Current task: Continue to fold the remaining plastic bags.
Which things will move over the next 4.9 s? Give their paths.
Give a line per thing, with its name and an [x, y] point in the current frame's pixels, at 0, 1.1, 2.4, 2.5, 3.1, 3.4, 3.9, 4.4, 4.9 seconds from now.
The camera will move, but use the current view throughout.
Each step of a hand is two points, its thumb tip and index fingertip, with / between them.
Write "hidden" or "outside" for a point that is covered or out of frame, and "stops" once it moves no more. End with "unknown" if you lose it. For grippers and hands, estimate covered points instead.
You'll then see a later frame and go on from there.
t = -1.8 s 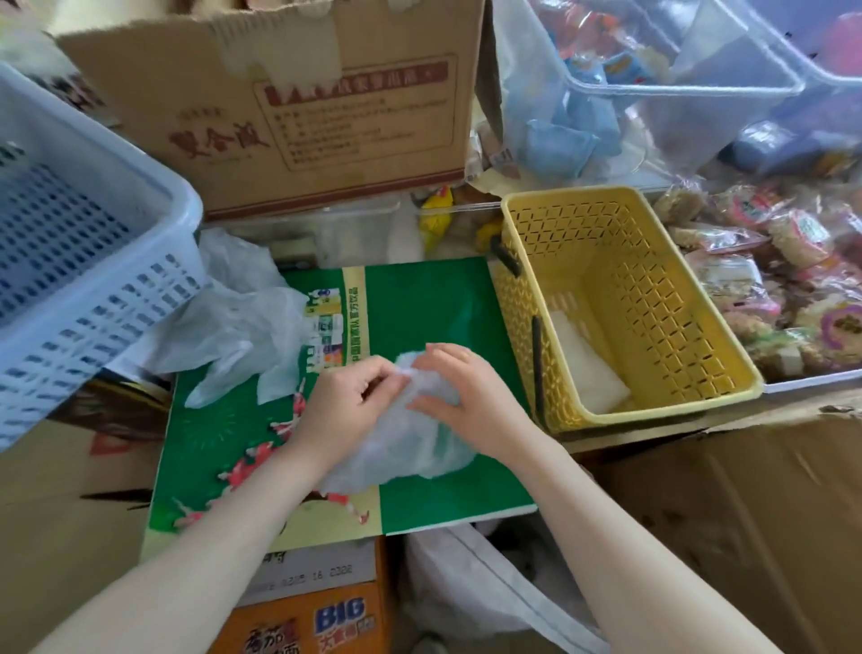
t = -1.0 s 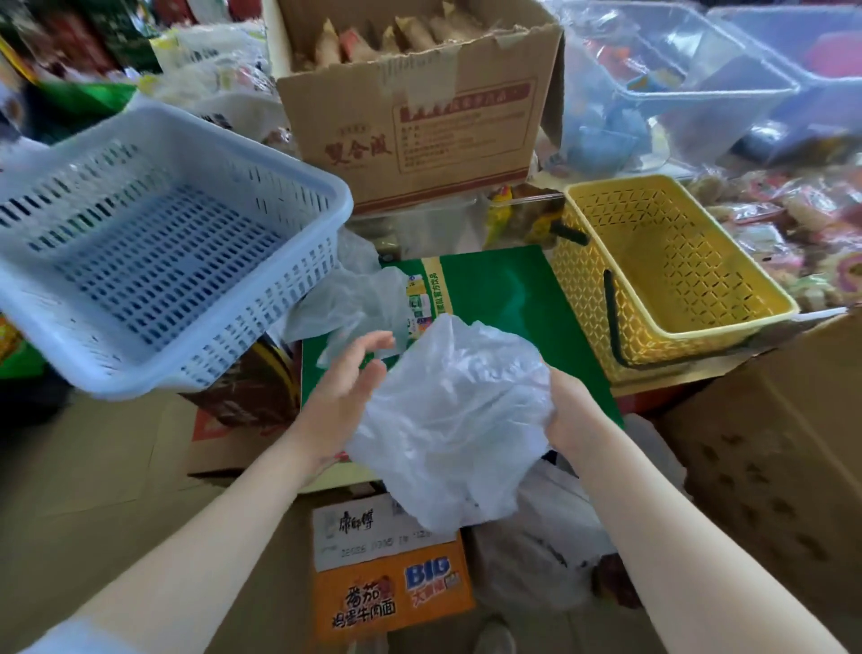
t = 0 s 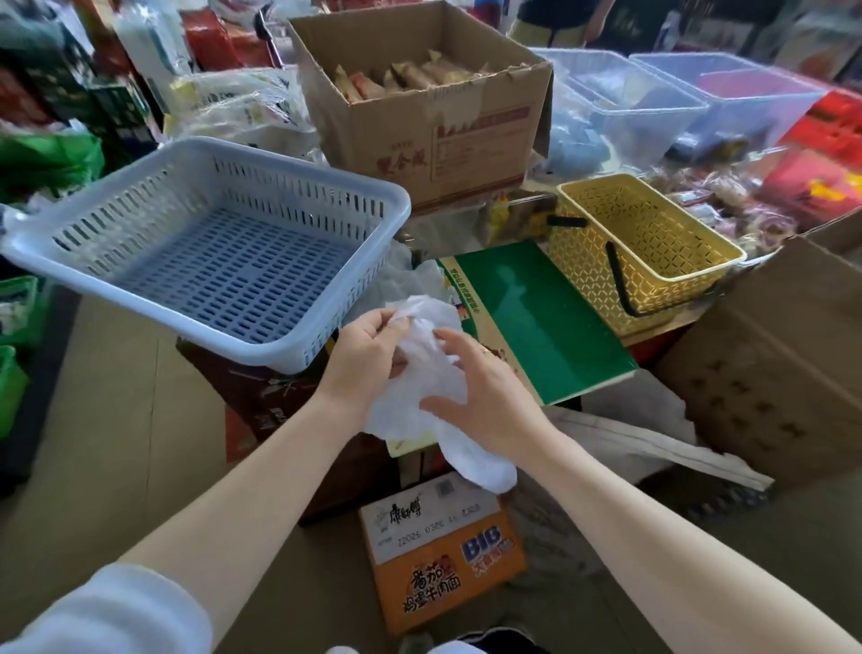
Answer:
translucent white plastic bag: [420, 384] [474, 402] [492, 461] [495, 453] [506, 445] [507, 455] [460, 454] [490, 442] [482, 442]
left hand: [407, 314]/[420, 320] [445, 424]/[468, 424] [482, 334]/[506, 340] [483, 343]/[493, 330] [462, 399]/[426, 411] [456, 405]/[443, 409] [451, 316]/[437, 344] [391, 362]/[390, 316] [488, 354]/[474, 358]
right hand: [417, 397]/[430, 336] [502, 365]/[505, 368] [487, 344]/[484, 338] [495, 332]/[497, 338] [550, 327]/[546, 332] [531, 322]/[526, 327] [474, 422]/[489, 407] [542, 381]/[555, 372] [517, 405]/[527, 382]

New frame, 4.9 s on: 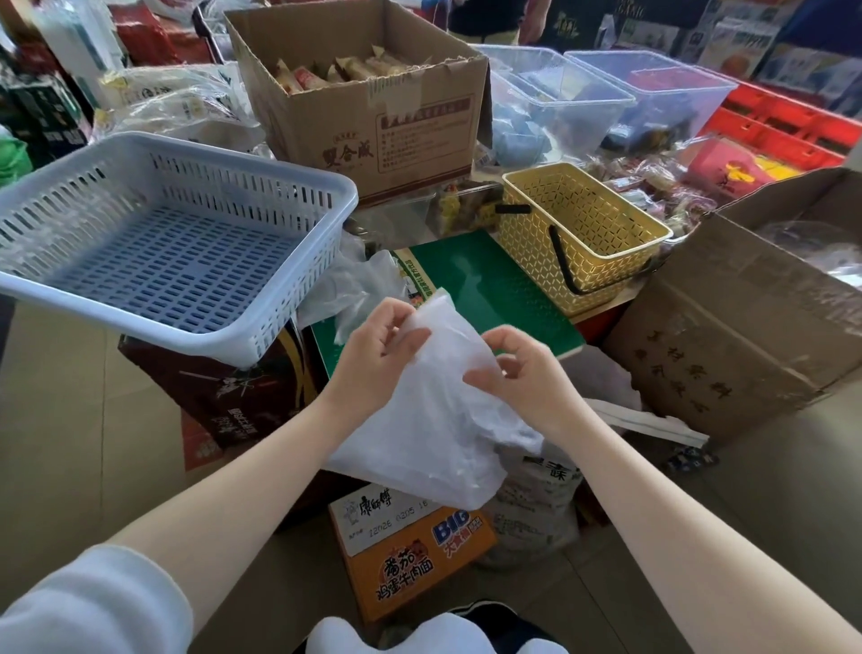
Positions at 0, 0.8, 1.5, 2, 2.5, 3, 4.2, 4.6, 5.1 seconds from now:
translucent white plastic bag: [431, 411] [382, 476] [389, 417] [408, 410] [429, 434] [425, 425] [509, 402] [529, 421] [529, 401]
left hand: [431, 327]/[418, 332] [341, 336]/[343, 357] [378, 362]/[388, 353] [350, 343]/[353, 350] [368, 345]/[373, 346] [353, 328]/[359, 343] [517, 411]/[469, 400] [537, 402]/[501, 417] [502, 406]/[447, 415]
right hand: [463, 374]/[470, 351] [412, 453]/[398, 459] [419, 358]/[406, 333] [444, 312]/[443, 321] [440, 348]/[445, 358] [457, 360]/[468, 359] [601, 348]/[566, 335] [622, 346]/[603, 344] [613, 308]/[600, 298]

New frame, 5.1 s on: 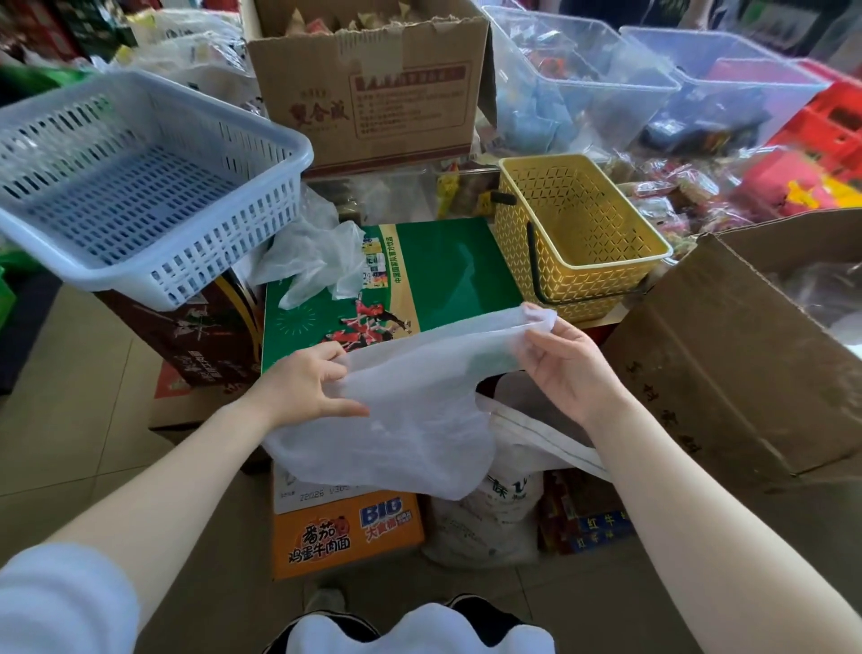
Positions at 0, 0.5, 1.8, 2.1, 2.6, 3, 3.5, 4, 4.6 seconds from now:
translucent white plastic bag: [404, 405] [372, 412] [366, 429] [374, 432] [343, 397] [372, 272] [366, 286] [358, 304] [351, 315]
left hand: [369, 404]/[320, 400] [362, 368]/[331, 385] [368, 373]/[374, 348] [378, 366]/[355, 373] [330, 331]/[322, 347] [354, 169]/[352, 184] [339, 322]/[307, 290] [310, 354]/[316, 353] [347, 374]/[344, 343]
right hand: [528, 324]/[520, 310] [381, 372]/[383, 349] [369, 385]/[378, 393] [397, 382]/[422, 388] [476, 321]/[488, 316] [399, 325]/[417, 287] [422, 314]/[424, 318] [406, 345]/[405, 325] [434, 327]/[430, 333]

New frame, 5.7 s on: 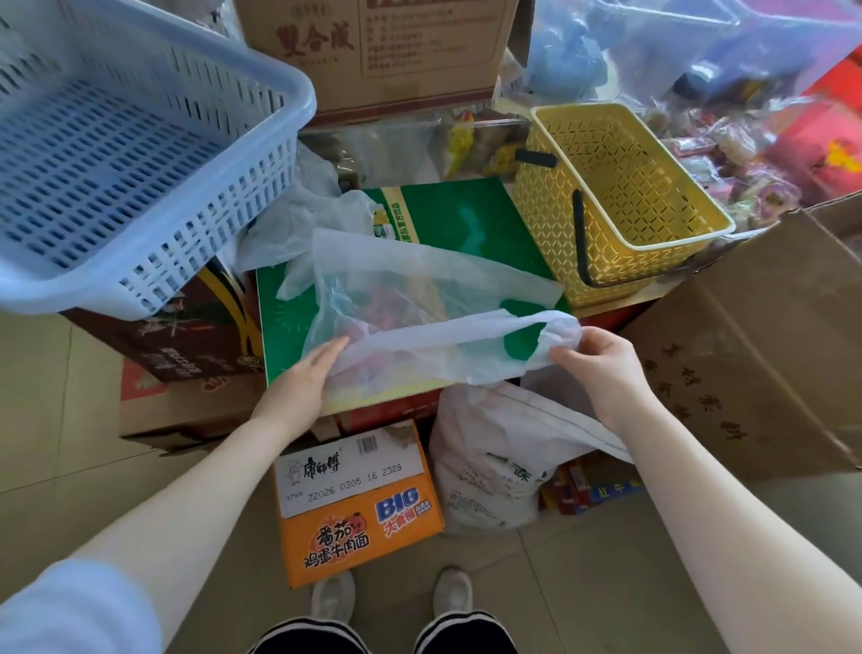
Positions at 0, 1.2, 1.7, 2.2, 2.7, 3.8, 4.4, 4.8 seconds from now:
translucent white plastic bag: [424, 321] [402, 327] [415, 322] [417, 327] [399, 324] [399, 293] stops
left hand: [304, 382]/[344, 330] [377, 362]/[350, 321] [409, 344]/[402, 319] [408, 368]/[399, 343] [351, 400]/[362, 379] [337, 349]/[343, 353] [299, 388]/[335, 345] [419, 343]/[403, 308]
right hand: [550, 347]/[550, 342] [531, 373]/[528, 356] [565, 344]/[554, 344] [505, 399]/[515, 370] [480, 377]/[463, 359] [381, 356]/[386, 339] [458, 356]/[451, 348] [466, 371]/[455, 362]

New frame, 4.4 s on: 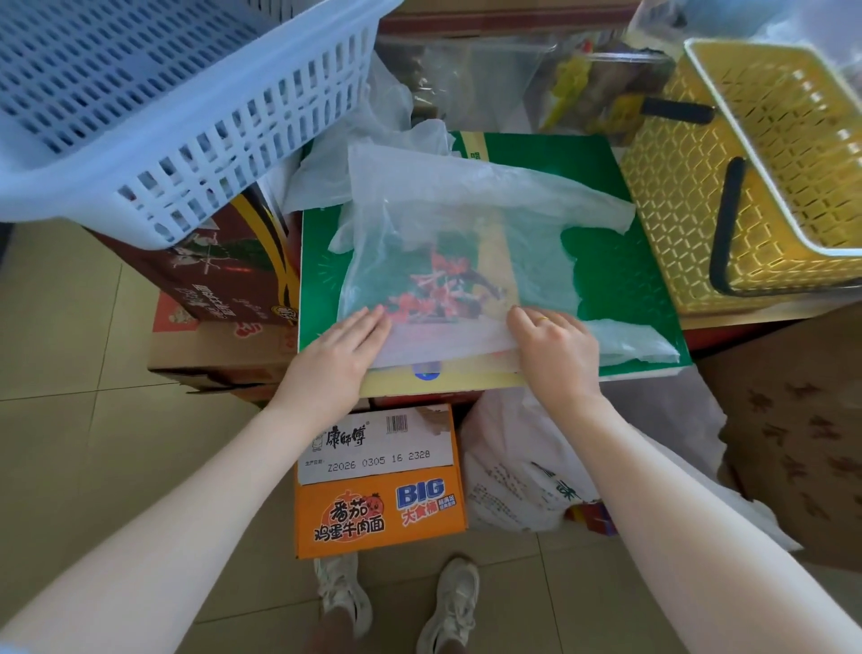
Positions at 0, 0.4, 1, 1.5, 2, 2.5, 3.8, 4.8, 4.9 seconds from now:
translucent white plastic bag: [465, 259] [461, 266] [456, 270] [462, 272] [474, 272] [454, 277] [470, 337] [471, 350] [466, 349]
left hand: [333, 358]/[381, 314] [486, 331]/[470, 282] [513, 324]/[497, 275] [549, 360]/[517, 282] [452, 327]/[452, 277] [429, 387]/[395, 300] [396, 391]/[374, 271] [438, 339]/[397, 254] [437, 338]/[405, 252]
right hand: [528, 352]/[521, 341] [532, 371]/[522, 359] [660, 349]/[646, 314] [665, 383]/[637, 349] [476, 345]/[476, 307] [553, 362]/[579, 326] [391, 321]/[402, 284] [557, 318]/[595, 288] [542, 305]/[565, 265]

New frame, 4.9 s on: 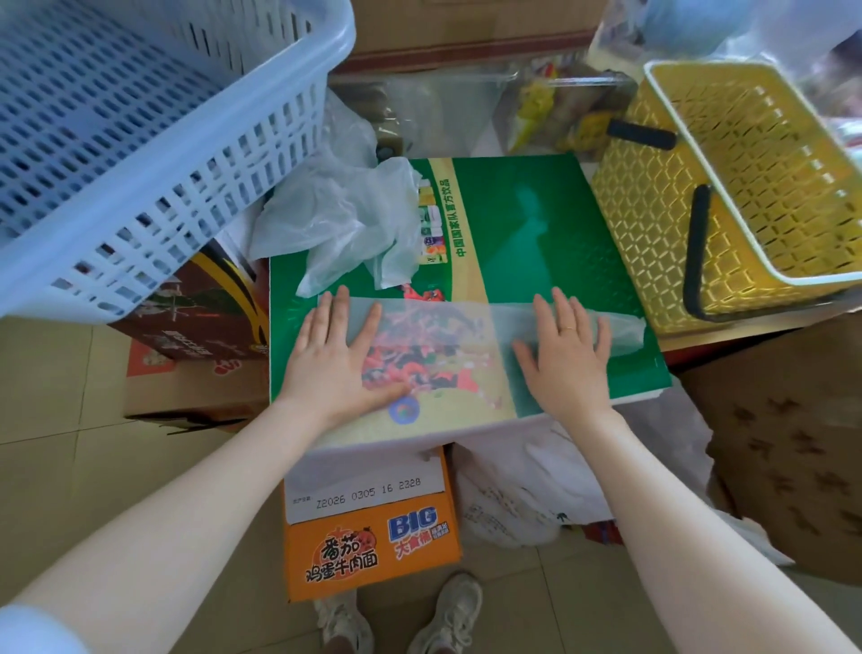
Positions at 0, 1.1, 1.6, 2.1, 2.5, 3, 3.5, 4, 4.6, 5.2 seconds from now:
translucent white plastic bag: [444, 388] [461, 350] [464, 386] [453, 372] [444, 391] [444, 386] [447, 380] [453, 380] [485, 366] [491, 365]
left hand: [413, 384]/[377, 293] [407, 374]/[400, 328] [360, 417]/[379, 417] [347, 328]/[337, 336] [353, 349]/[335, 309] [415, 368]/[399, 310] [484, 381]/[488, 325] [502, 414]/[500, 343] [502, 377]/[487, 322] [683, 307]/[684, 291]
right hand: [520, 338]/[541, 295] [474, 466]/[454, 402] [494, 412]/[515, 427] [467, 321]/[481, 336] [461, 341]/[469, 349] [480, 337]/[484, 343] [535, 352]/[542, 362] [611, 380]/[637, 372] [662, 320]/[655, 320] [663, 335]/[662, 333]

